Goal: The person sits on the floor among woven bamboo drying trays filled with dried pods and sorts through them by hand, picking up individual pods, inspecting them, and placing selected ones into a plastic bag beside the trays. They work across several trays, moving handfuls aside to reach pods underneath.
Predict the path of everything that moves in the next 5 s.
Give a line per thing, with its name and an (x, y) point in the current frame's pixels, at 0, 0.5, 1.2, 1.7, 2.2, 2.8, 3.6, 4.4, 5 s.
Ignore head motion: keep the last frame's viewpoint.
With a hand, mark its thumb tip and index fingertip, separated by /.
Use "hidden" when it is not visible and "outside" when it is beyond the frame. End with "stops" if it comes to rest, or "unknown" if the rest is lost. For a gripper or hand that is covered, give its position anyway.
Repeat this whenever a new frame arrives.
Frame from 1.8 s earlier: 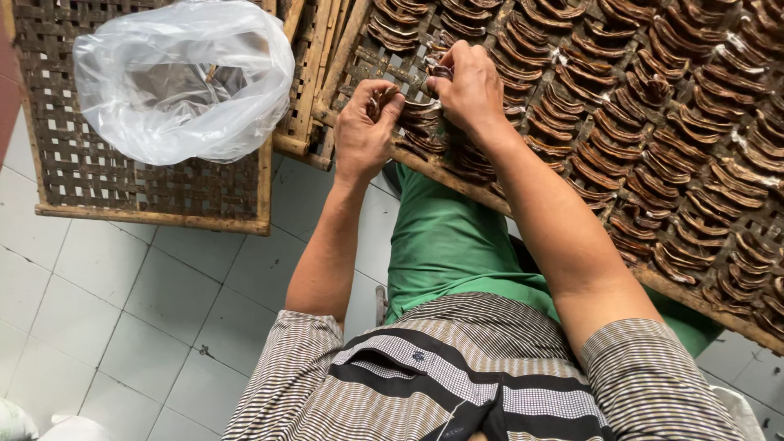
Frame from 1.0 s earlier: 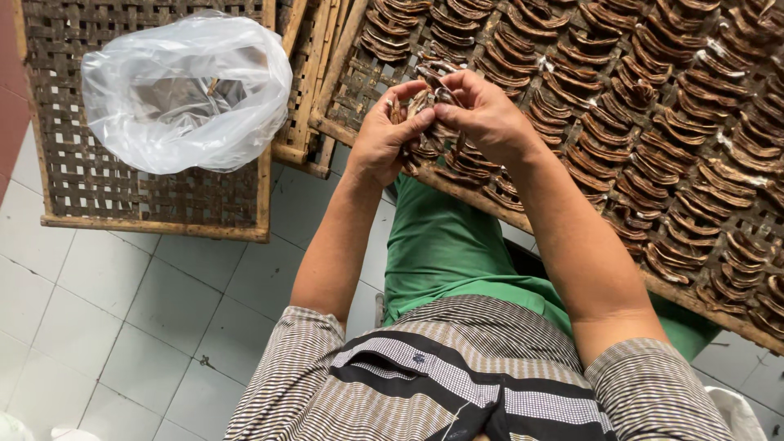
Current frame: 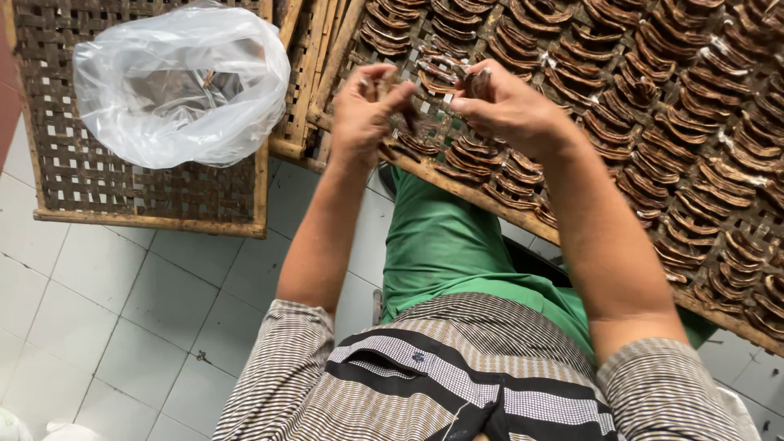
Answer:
handful of dried brown pods: (387, 96) (424, 116) (388, 39) (403, 15) (447, 93) (435, 77) (204, 102) stops
handful of curved dried pods: hidden hidden hidden hidden hidden hidden hidden (477, 77) (365, 61)
left hand: (409, 86)/(393, 71) (441, 124)/(432, 102) (397, 34)/(392, 35) (405, 16)/(403, 4) (438, 76)/(443, 82) (413, 75)/(438, 59) (177, 31)/(152, 74) (469, 86)/(471, 68) (384, 76)/(395, 75)
right hand: (452, 104)/(457, 88) (438, 155)/(437, 143) (470, 72)/(459, 68) (501, 52)/(491, 34) (466, 77)/(466, 64) (417, 97)/(457, 50) (511, 108)/(514, 97) (493, 64)/(497, 58) (542, 57)/(542, 58)

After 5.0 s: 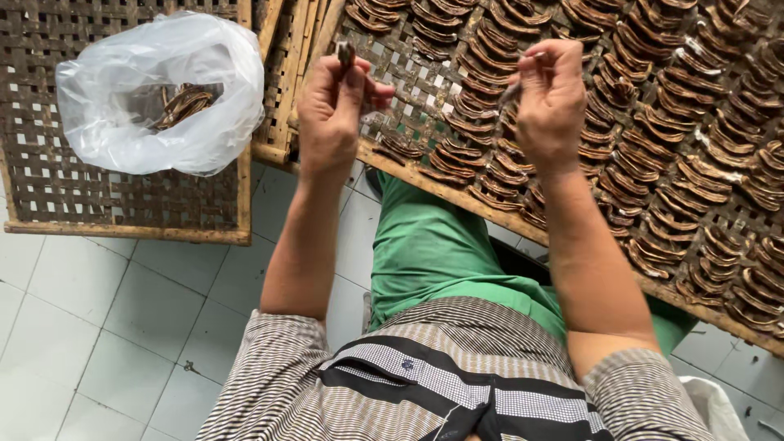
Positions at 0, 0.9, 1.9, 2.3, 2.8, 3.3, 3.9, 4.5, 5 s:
handful of curved dried pods: (347, 64) (388, 103) (393, 150) (386, 131) (371, 127) (402, 140) (415, 135) (444, 122) (473, 108)
left hand: (367, 79)/(378, 78) (404, 110)/(405, 109) (398, 157)/(399, 148) (391, 130)/(391, 125) (370, 107)/(389, 104) (422, 142)/(416, 136) (432, 119)/(431, 121) (457, 120)/(454, 104) (476, 103)/(478, 93)
right hand: (524, 58)/(524, 59) (531, 78)/(530, 77) (448, 145)/(447, 136) (469, 124)/(467, 112) (445, 141)/(450, 136) (448, 134)/(454, 132) (467, 94)/(471, 89) (500, 107)/(505, 105) (495, 120)/(492, 113)

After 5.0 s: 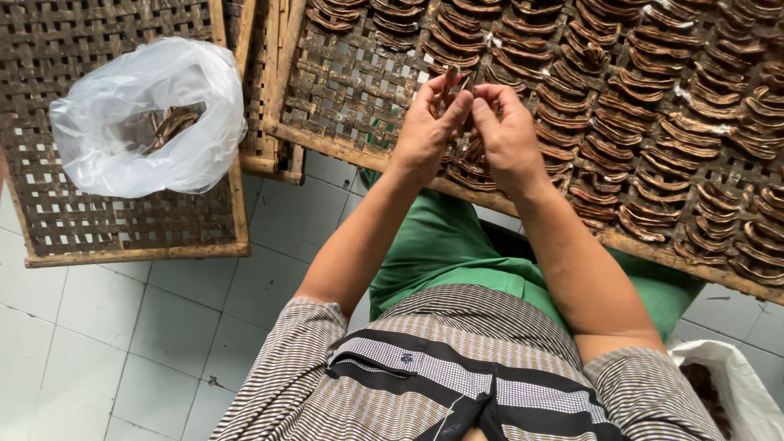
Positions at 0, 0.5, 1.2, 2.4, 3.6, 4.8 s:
handful of curved dried pods: (452, 96) (372, 125) (421, 153) (446, 79) (173, 126) (173, 126)
left hand: (454, 91)/(456, 81) (344, 93)/(359, 104) (431, 161)/(428, 141) (447, 69)/(460, 59) (458, 71)/(462, 60) (434, 70)/(439, 69)
right hand: (475, 105)/(472, 98) (444, 125)/(445, 121) (486, 115)/(479, 117) (458, 110)/(462, 39) (504, 83)/(508, 76) (498, 98)/(499, 88)

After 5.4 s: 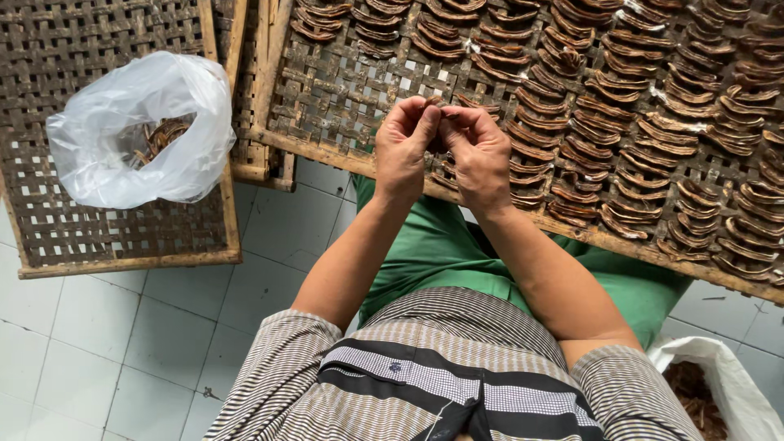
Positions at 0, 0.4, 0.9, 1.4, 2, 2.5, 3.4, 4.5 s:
bundle of reddish-brown dried pods: (437, 130) (421, 122) (395, 157) (412, 143) (402, 157) (420, 150) (443, 145) (387, 159)
left hand: (432, 110)/(431, 105) (426, 98)/(432, 94) (410, 133)/(403, 132) (403, 120)/(417, 113) (403, 132)/(408, 123) (423, 126)/(429, 119) (449, 140)/(460, 136) (391, 132)/(402, 132)
right hand: (446, 123)/(443, 115) (486, 112)/(477, 106) (466, 99)/(471, 98) (496, 68)/(497, 67) (513, 67)/(511, 75) (455, 133)/(461, 126) (492, 153)/(478, 137) (450, 158)/(455, 144)

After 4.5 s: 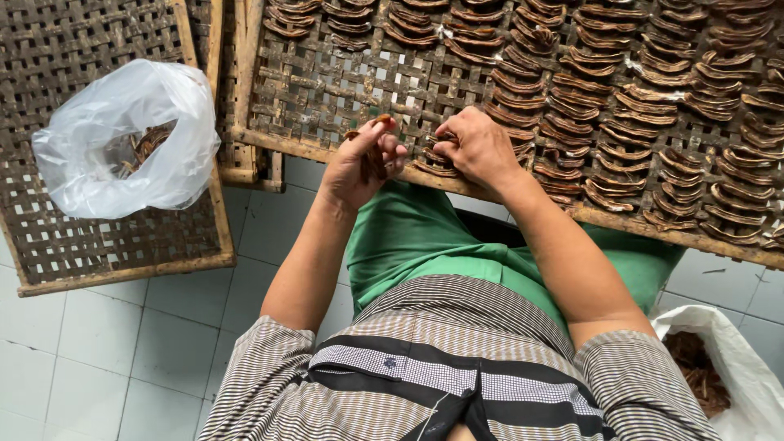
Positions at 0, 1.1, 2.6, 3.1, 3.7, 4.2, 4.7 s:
bundle of reddish-brown dried pods: (372, 152) (386, 138) (228, 125) (137, 146) stops
left hand: (375, 126)/(386, 125) (399, 123)/(404, 120) (180, 97)/(212, 96) (155, 97)/(120, 86) (468, 91)/(470, 79) (496, 58)/(507, 36) (498, 39)/(507, 25)
right hand: (437, 148)/(441, 134) (438, 144)/(443, 126) (429, 128)/(442, 61) (549, 105)/(551, 96) (509, 95)/(511, 92) (520, 52)/(520, 40) (529, 58)/(530, 34)

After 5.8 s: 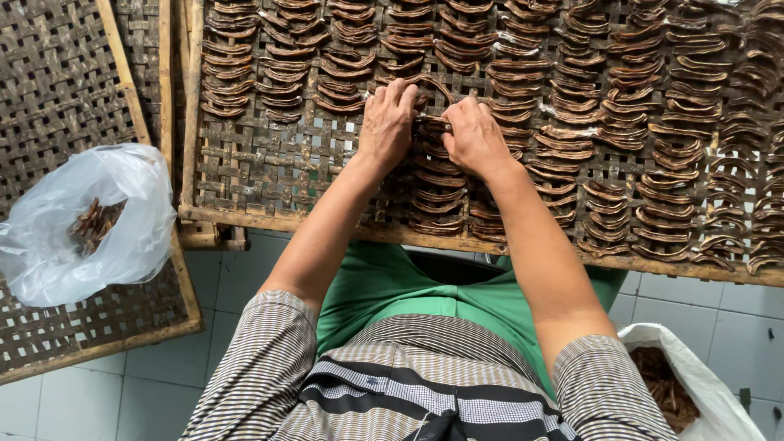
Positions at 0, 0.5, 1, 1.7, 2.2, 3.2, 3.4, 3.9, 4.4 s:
bunch of dark dried pods: hidden (413, 101) (388, 75) (303, 109) (379, 136) (434, 153) (479, 128) (429, 160) (491, 126)
left hand: (409, 110)/(415, 86) (414, 103)/(409, 93) (392, 59)/(390, 54) (283, 85)/(287, 83) (371, 108)/(385, 117) (421, 169)/(414, 163) (429, 182)/(426, 150) (391, 143)/(406, 125) (388, 145)/(389, 131)
right hand: (445, 135)/(446, 116) (445, 125)/(436, 110) (443, 132)/(437, 118) (473, 158)/(471, 144) (462, 195)/(446, 178) (414, 171)/(426, 145) (461, 138)/(466, 125) (416, 184)/(416, 153) (473, 148)/(484, 130)

